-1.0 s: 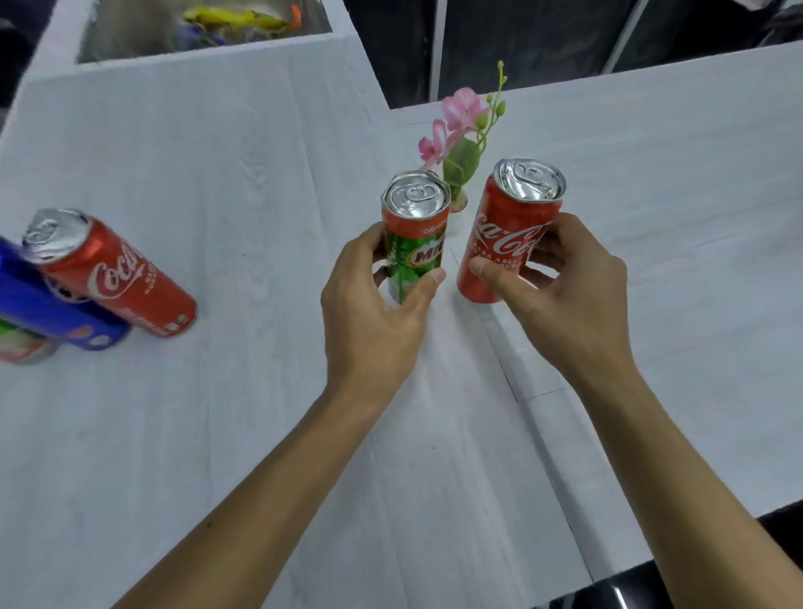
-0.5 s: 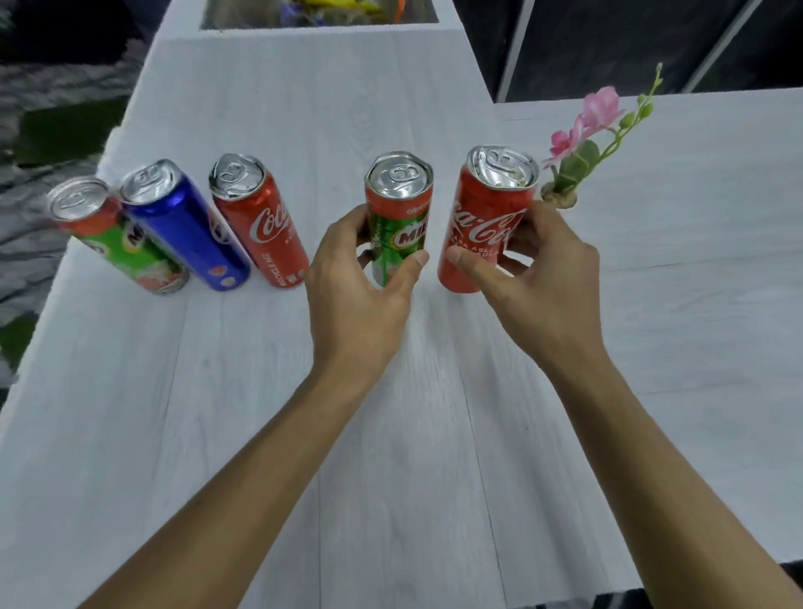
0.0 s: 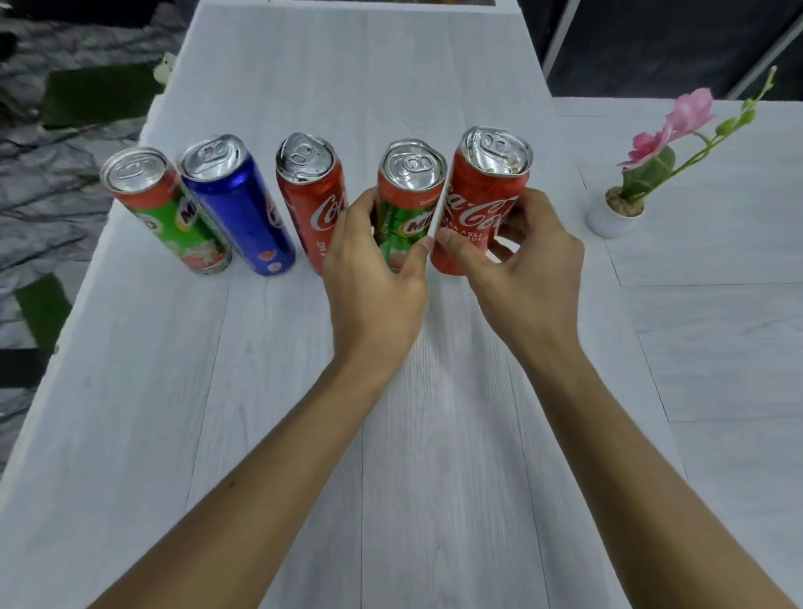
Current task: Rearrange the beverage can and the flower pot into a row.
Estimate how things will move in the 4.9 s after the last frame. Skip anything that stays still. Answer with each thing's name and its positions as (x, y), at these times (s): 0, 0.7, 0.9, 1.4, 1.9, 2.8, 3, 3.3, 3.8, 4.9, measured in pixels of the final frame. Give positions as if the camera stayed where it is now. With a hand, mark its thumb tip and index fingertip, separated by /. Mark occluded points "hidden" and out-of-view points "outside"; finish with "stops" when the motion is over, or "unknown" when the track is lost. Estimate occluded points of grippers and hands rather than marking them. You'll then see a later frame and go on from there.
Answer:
red Coca-Cola can: (481, 198) (470, 203) (469, 202) (466, 200) (465, 209) stops
white pot with pink flowers: (631, 196) (631, 196) (631, 196) (631, 196) (631, 196) (631, 196) (631, 196) (631, 196) (627, 194) (641, 250)
left hand: (429, 231)/(380, 186) (418, 229)/(367, 184) (418, 232)/(367, 190) (420, 238)/(352, 197) (485, 330)/(437, 273) (638, 353)/(610, 285) (633, 354)/(609, 287) (627, 358)/(609, 293) (621, 376)/(599, 307) (605, 386)/(596, 315)
right hand: (445, 226)/(492, 193) (437, 229)/(482, 198) (435, 229)/(481, 197) (433, 229)/(481, 195) (493, 292)/(524, 256) (641, 264)/(676, 232) (628, 248)/(664, 215) (605, 226)/(646, 192) (605, 209)/(625, 195) (612, 269)/(642, 241)

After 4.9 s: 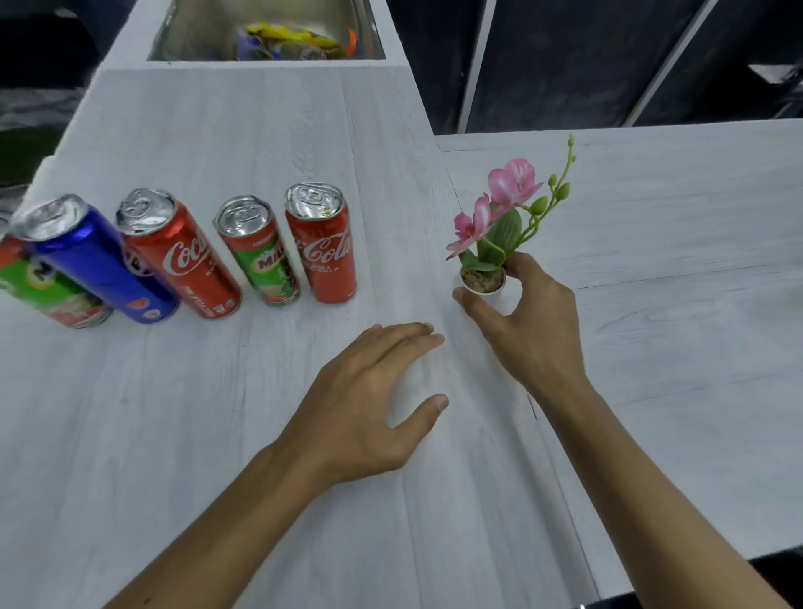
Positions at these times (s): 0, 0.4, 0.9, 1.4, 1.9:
white pot with pink flowers: (487, 266) (409, 328) (229, 355) (173, 341) (177, 344)
left hand: (448, 395)/(443, 330) (314, 481)/(322, 402) (115, 562)/(139, 469) (85, 565)/(112, 482) (82, 565)/(108, 490)
right hand: (460, 285)/(488, 258) (370, 355)/(406, 321) (181, 388)/(233, 341) (121, 372)/(181, 327) (130, 373)/(196, 337)

